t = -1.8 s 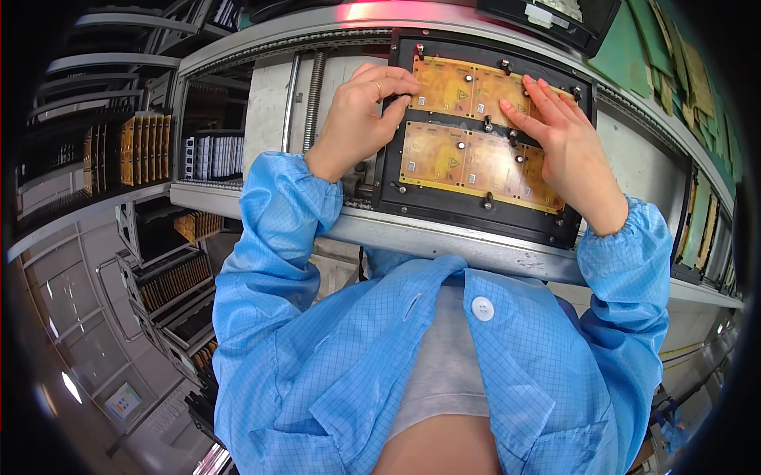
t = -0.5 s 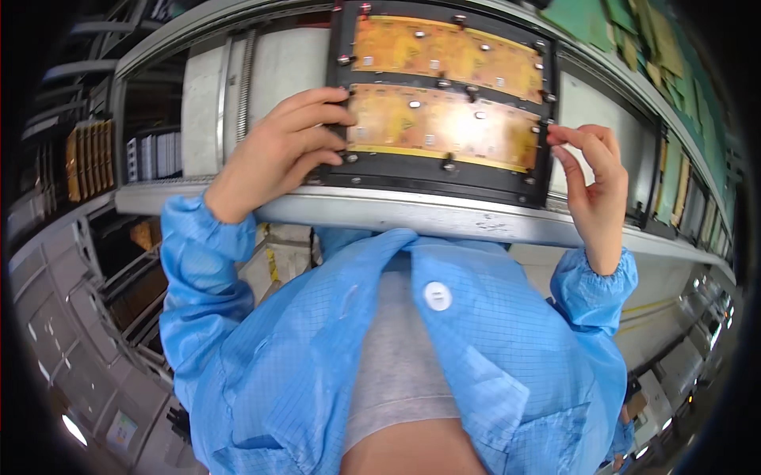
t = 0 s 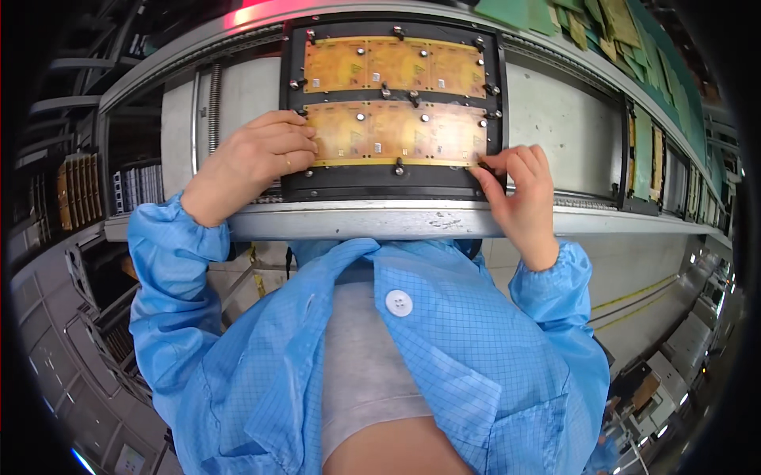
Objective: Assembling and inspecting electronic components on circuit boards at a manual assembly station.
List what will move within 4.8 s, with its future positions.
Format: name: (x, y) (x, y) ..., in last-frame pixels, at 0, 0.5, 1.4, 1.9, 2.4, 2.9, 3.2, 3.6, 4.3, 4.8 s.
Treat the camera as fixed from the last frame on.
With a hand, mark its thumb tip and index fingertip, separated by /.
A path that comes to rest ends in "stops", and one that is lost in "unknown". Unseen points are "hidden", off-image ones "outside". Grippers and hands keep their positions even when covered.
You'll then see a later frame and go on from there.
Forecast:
small white connector: hidden hidden hidden hidden (397, 89) (397, 89) (392, 91) (378, 81) (406, 40) (413, 43)
small white connector: hidden hidden hidden hidden (469, 102) (469, 102) (469, 102) (469, 102) (469, 92) (531, 86)
small white connector: hidden hidden hidden hidden (544, 85) (540, 92) (517, 64) (491, 51) hidden hidden
left hand: (287, 169)/(307, 155) outside outside outside (360, 41)/(366, 54) outside (383, 102)/(379, 90) (371, 86)/(368, 84) (395, 47)/(396, 39) (393, 49)/(397, 39)
right hand: (475, 177)/(487, 162) outside outside (459, 76)/(452, 69) (548, 77)/(535, 89) (543, 97)/(525, 85) (520, 71)/(506, 52) (491, 55)/(481, 42) (471, 102)/(480, 94) (523, 93)/(512, 82)

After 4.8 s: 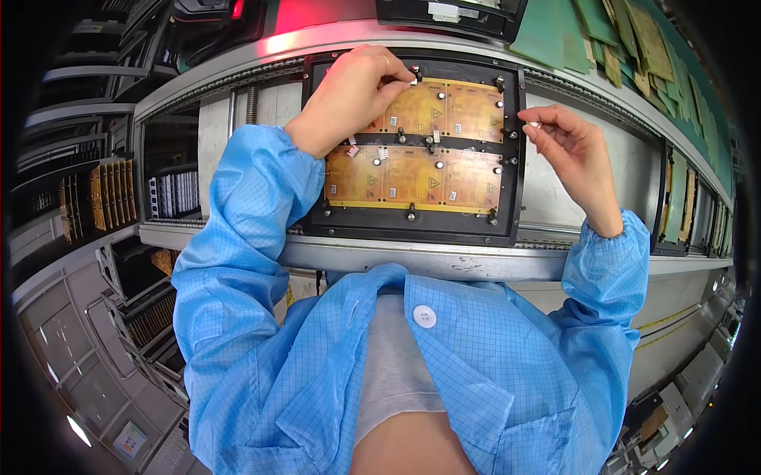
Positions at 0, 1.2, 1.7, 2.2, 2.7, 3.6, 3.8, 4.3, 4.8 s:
small white connector: (533, 125) (469, 85) (473, 88) (478, 92) stops
small white connector: (383, 153) (367, 155) (394, 151) (415, 150) (434, 150) (463, 151) stops
small white connector: (436, 137) (436, 137) (441, 137) (521, 123) (533, 130) (488, 149) (489, 151) (512, 157) (512, 157)
small white connector: (352, 140) (352, 140) (352, 140) (352, 140) (352, 140) (352, 140) (352, 140) (341, 110) hidden
small white connector: (353, 151) (353, 151) (353, 151) (353, 151) (353, 151) (353, 151) (353, 151) (359, 153) (381, 79)
left hand: (400, 83)/(405, 72) (373, 162)/(381, 147) (391, 150)/(396, 138) (405, 153)/(412, 140) (408, 157)/(416, 147) (330, 154)/(336, 139) (349, 147)/(353, 128) (349, 114)/(354, 99) (350, 111)/(366, 97)
right hand: (529, 128)/(519, 116) (480, 85)/(472, 79) (451, 138)/(449, 125) (519, 133)/(510, 110) (532, 137)/(527, 121) (493, 153)/(490, 141) (493, 156)/(489, 145) (397, 168)/(378, 155) (396, 77)/(389, 65)

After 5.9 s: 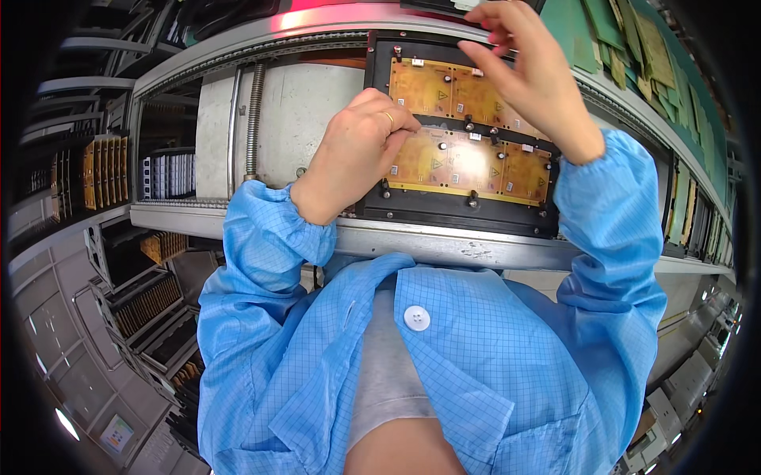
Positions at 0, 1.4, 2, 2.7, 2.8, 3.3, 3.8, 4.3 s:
black carrier tray with circuit boards: (466, 131) (466, 131) (488, 135) (485, 139) (486, 138) (492, 141) stops
green rectangular plate: hidden hidden (643, 30) (603, 37) (630, 57) (476, 123) (472, 119) (472, 119)
small white connector: (415, 131) (437, 127) (437, 127) (437, 127) (437, 127) (437, 127) hidden hidden
left hand: (404, 134)/(413, 127) (348, 149)/(368, 110) (350, 182)/(368, 141) (353, 183)/(373, 141) (357, 186)/(379, 139) (350, 196)/(370, 138) (331, 195)/(355, 140) (243, 190)/(239, 155)
right hand: (478, 50)/(484, 22) (534, 51)/(535, 27) (657, 52)/(669, 59) (618, 71)/(616, 84) (628, 112)/(619, 112) (451, 180)/(497, 173) (499, 138)/(529, 119) (633, 54)/(643, 65)

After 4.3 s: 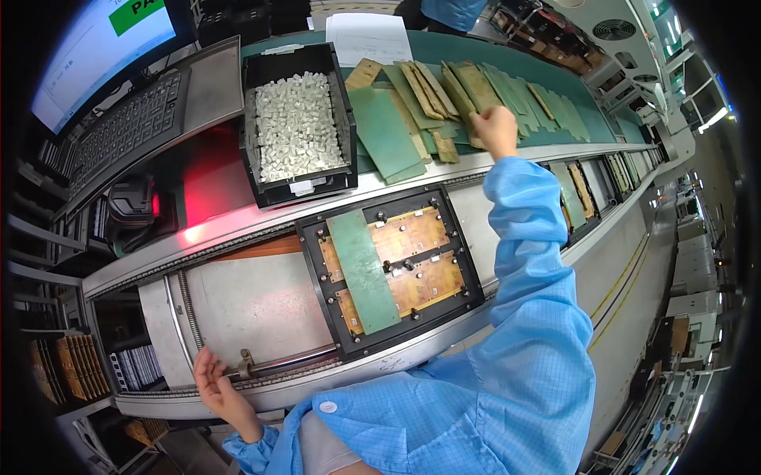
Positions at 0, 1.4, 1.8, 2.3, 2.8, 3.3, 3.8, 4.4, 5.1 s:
olive rectangular plate: (461, 97) (426, 239) (426, 243) (428, 243) (428, 243) hidden hidden hidden hidden
left hand: (221, 377)/(206, 350) (208, 374)/(196, 352) (207, 376)/(197, 355) (203, 370)/(195, 349) (159, 367)/(154, 349) (152, 412)/(133, 400) unknown
right hand: (472, 116)/(483, 118) (426, 265)/(452, 257) (439, 267)/(449, 256) (334, 356)/(338, 337) (312, 330)/(342, 330) (384, 266)/(397, 262) (345, 293)/(337, 285) (344, 298)/(341, 298) (297, 401)/(258, 377)

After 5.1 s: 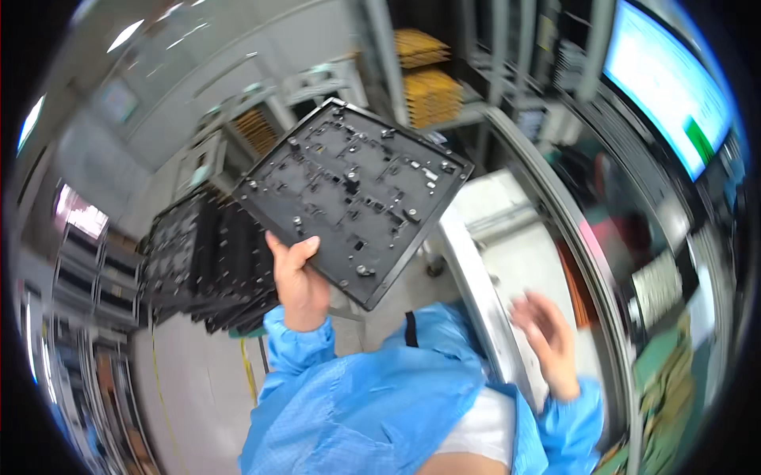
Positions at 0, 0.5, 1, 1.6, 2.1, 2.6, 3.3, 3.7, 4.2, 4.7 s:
black carrier tray with clamps: (351, 196) (592, 218) (605, 277) (543, 322) (545, 315) (550, 329) stops
orange circuit board strip: (414, 42) (414, 42) (414, 42) (414, 42) (414, 42) (409, 39) (559, 271) (583, 242) (562, 251) (583, 234)
orange circuit board strip: (428, 45) (428, 45) (428, 45) (428, 45) (428, 45) (426, 41) (572, 319) (603, 270) (601, 279) (621, 259)
left hand: (312, 242)/(283, 206) (499, 197)/(486, 131) (553, 234)/(577, 184) (561, 256)/(548, 258) (523, 157)/(526, 132) (419, 58)/(417, 57) (512, 306)/(512, 300) (486, 267)/(505, 248) (560, 270)/(561, 222) (595, 251)/(590, 217)
right hand: (527, 326)/(529, 293) (591, 305)/(629, 280) (606, 359)/(643, 338) (595, 359)/(587, 348) (600, 360)/(588, 341) (617, 386)/(610, 367) (586, 320)/(583, 300) (613, 262)/(611, 250) (592, 286)/(611, 259) (599, 264)/(628, 245)

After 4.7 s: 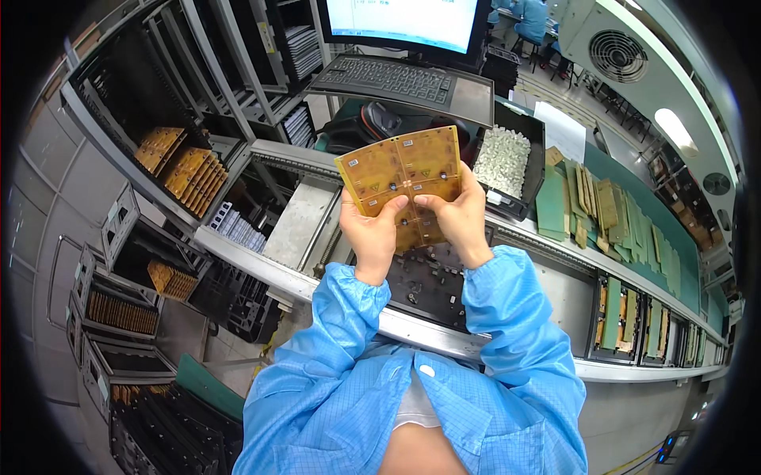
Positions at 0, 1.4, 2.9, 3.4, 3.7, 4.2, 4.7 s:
orange circuit board strip: (379, 192) (240, 254) (417, 271) (435, 273) stops
orange circuit board strip: (433, 178) (433, 237) (447, 240) stops
left hand: (403, 195)/(374, 174) (235, 242)/(211, 238) (285, 242)/(290, 219) (403, 288)/(406, 265) (399, 254)/(390, 236) (421, 260)/(420, 241) (423, 278)/(433, 255)
right hand: (416, 200)/(432, 161) (427, 234)/(423, 212) (459, 285)/(449, 257) (465, 316)/(463, 291) (461, 304)/(471, 260) (461, 290)/(473, 259) (456, 259)/(469, 274)

